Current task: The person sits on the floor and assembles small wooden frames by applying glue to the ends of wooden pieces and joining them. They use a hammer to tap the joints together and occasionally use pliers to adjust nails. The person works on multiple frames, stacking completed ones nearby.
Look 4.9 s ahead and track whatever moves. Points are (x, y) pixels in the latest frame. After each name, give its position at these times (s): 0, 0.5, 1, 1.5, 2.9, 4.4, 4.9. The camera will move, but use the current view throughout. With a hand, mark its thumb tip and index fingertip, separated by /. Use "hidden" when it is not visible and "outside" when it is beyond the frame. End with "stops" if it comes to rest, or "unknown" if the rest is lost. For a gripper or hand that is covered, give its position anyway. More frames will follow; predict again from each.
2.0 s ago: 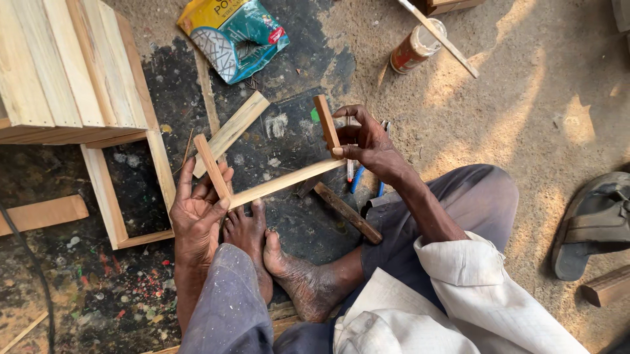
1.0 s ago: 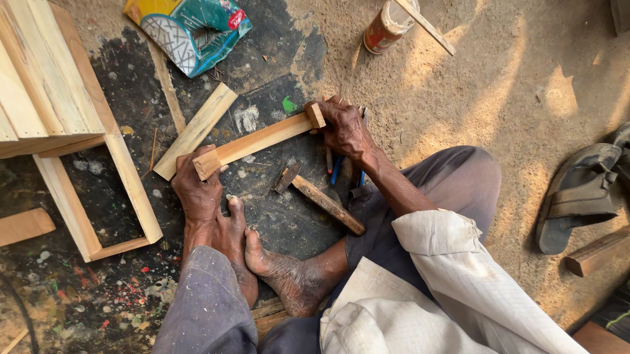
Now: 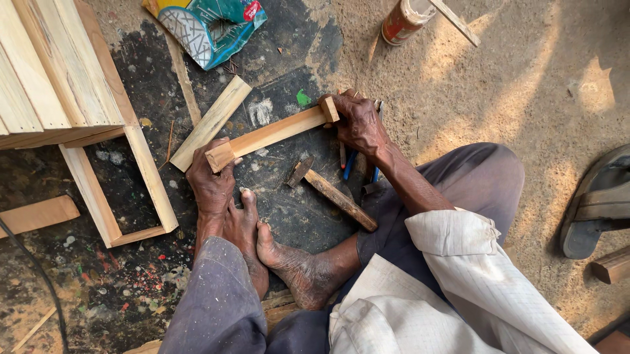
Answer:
U-shaped wooden frame: (276, 132) (274, 131) (274, 130) (274, 130) (245, 148) (248, 145) (249, 143)
wooden-handled hammer: (333, 195) (333, 195) (333, 195) (333, 195) (344, 177) (355, 141) (358, 137)
left hand: (240, 156)/(225, 136) (239, 151)/(225, 133) (212, 163)/(193, 137) (206, 162)/(190, 143) (292, 135)/(301, 114) (304, 133)/(305, 109) (306, 133)/(305, 106)
right hand: (323, 119)/(311, 94) (318, 118)/(308, 88) (341, 126)/(332, 78) (347, 131)/(341, 103) (342, 194)/(347, 178) (349, 156)/(360, 130) (350, 154)/(360, 124)

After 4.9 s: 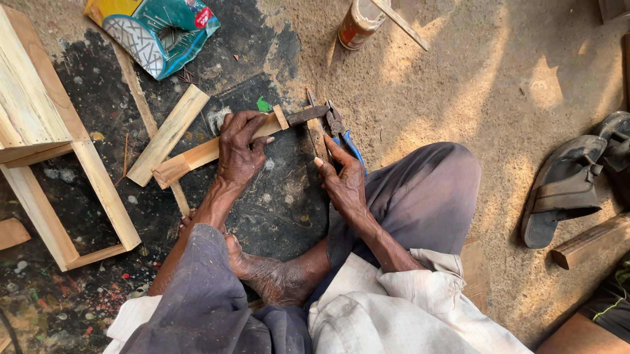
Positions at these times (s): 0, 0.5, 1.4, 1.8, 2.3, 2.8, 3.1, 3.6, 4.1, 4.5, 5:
U-shaped wooden frame: (212, 149) (218, 148) (219, 149) (217, 146) (225, 143) stops
pale flat wooden slat: (168, 135) (168, 135) (168, 135) (168, 135) (168, 135) (169, 128) (121, 137) (176, 162) (261, 172) (258, 163) (257, 163)
wooden-handled hammer: (319, 140) (322, 138) (310, 138) (326, 132) (300, 188) (291, 186) (289, 184) (290, 185) (367, 150) (371, 136) (331, 179)
left hand: (271, 137)/(267, 110) (296, 121)/(282, 93) (289, 128)/(272, 95) (292, 125)/(275, 88) (128, 156)/(125, 140) (149, 163)/(134, 135) (134, 185)/(116, 157) (186, 221)/(179, 175) (225, 206)/(235, 189) (218, 194)/(227, 171) (224, 185)/(226, 167)
right hand: (315, 156)/(323, 126) (316, 153)/(326, 125) (306, 153)/(316, 125) (324, 153)/(333, 125) (305, 207)/(299, 175) (294, 203)/(288, 171) (293, 200)/(287, 170) (295, 200)/(290, 169) (367, 172)/(372, 139) (366, 156)/(376, 126) (338, 201)/(331, 168)

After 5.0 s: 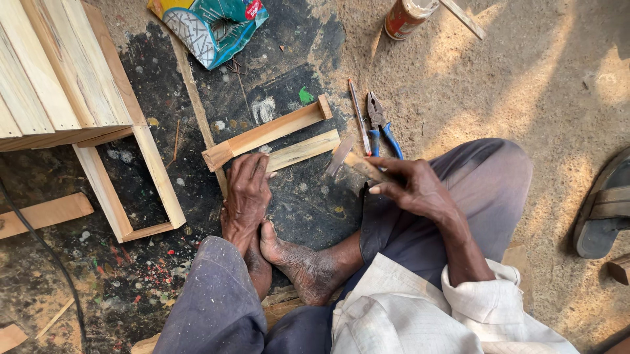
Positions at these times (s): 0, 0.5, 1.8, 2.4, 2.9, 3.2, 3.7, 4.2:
pale flat wooden slat: (294, 153) (290, 153) (281, 176) (294, 157) stops
wooden-handled hammer: (369, 171) (349, 198) (354, 192) stops
left hand: (263, 173)/(266, 156) (251, 180)/(261, 155) (294, 198)/(291, 180) (157, 155)/(162, 152) (215, 63)/(211, 52) (214, 63)/(207, 47) (197, 56)/(208, 57) (190, 74)/(186, 64)
right hand: (374, 193)/(368, 160) (359, 209)/(344, 186) (313, 205)/(307, 173) (335, 135)/(318, 134) (352, 187)/(340, 170) (373, 234)/(362, 209) (368, 192)/(356, 175) (361, 188)/(352, 172)

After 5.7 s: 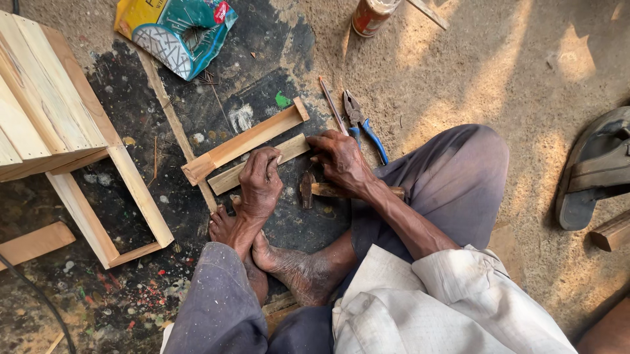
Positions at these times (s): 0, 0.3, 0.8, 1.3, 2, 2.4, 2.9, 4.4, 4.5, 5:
pale flat wooden slat: (254, 166) (255, 168) (254, 168) (254, 167) (254, 167) (256, 166) (257, 166) (260, 162) (262, 159) (270, 150)
wooden-handled hammer: (345, 191) (337, 191) (385, 158) (360, 152) (341, 158) (341, 160) (345, 160) (348, 153) (351, 153) (339, 174)
left hand: (275, 158)/(275, 152) (300, 144)/(296, 141) (300, 136)/(293, 129) (300, 138)/(293, 132) (301, 140)/(296, 128) (300, 142)/(295, 132) (303, 139)/(301, 131) (306, 133)/(302, 119) (307, 129)/(306, 121) (252, 179)/(254, 177)
right hand: (315, 152)/(297, 130) (339, 209)/(326, 179) (378, 181)/(387, 157) (352, 188)/(368, 147) (352, 179)/(340, 155) (351, 179)/(343, 159) (356, 179)/(350, 159) (361, 177)/(349, 156) (366, 172)/(356, 153) (357, 191)/(342, 172)

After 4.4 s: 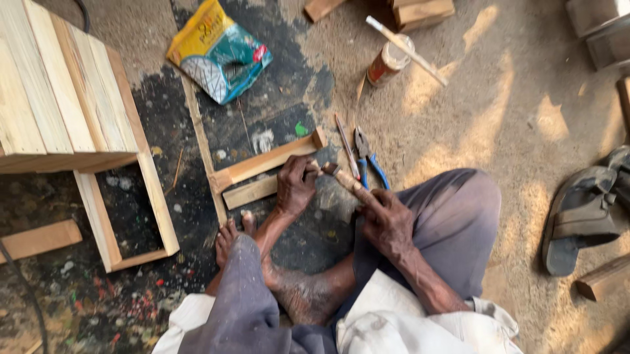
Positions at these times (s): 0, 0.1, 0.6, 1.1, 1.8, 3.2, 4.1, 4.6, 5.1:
pale flat wooden slat: (271, 186) (273, 183) (283, 175) stops
wooden-handled hammer: (353, 185) (357, 185) (344, 203) (320, 213) (319, 209) (307, 206) (306, 207) (274, 199) (262, 200)
left hand: (316, 164)/(314, 151) (317, 160)/(317, 153) (264, 200)/(266, 197) (188, 102)/(197, 103) (176, 128)/(171, 120) (233, 185)/(227, 181) (234, 182)/(225, 179) stops
right hand: (364, 208)/(355, 187) (368, 204)/(362, 185) (359, 221)/(347, 201) (336, 230)/(320, 210) (338, 226)/(321, 205) (317, 222)/(308, 195) (315, 222)/(306, 193) (291, 211)/(274, 192) (279, 208)/(264, 194)

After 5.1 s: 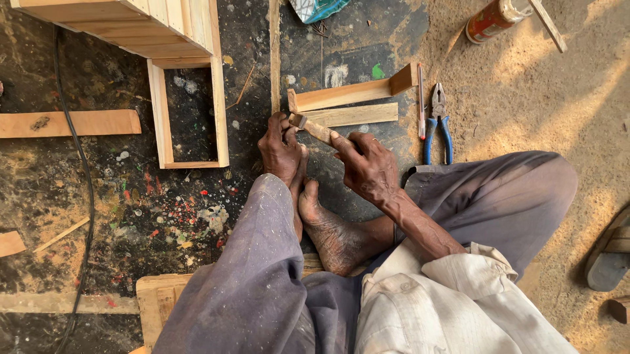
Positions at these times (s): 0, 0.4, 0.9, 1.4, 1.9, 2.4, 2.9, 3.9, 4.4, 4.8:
wooden-handled hammer: (326, 136) (332, 136) (324, 134) (325, 136) (328, 134) (366, 157) (373, 165) stops
thin glue applicator stick: (544, 20) (544, 20) (544, 20) (544, 20) (544, 20) (544, 20) (544, 20) (607, 20) (564, 21) (547, 26)
left hand: (290, 122)/(284, 107) (293, 123)/(287, 105) (291, 124)/(287, 105) (292, 124)/(290, 109) (292, 122)/(288, 106) (290, 124)/(290, 121) (292, 133)/(283, 123) (283, 138)/(274, 131) (280, 139)/(271, 133) (279, 140)/(271, 136)
right hand: (335, 151)/(328, 131) (341, 155)/(334, 134) (335, 152)/(325, 132) (341, 149)/(325, 127) (343, 154)/(328, 129) (361, 176)/(359, 150) (529, 59)/(596, 15) (604, 38)/(608, 41) (543, 39)/(549, 39) (527, 42)/(533, 42)

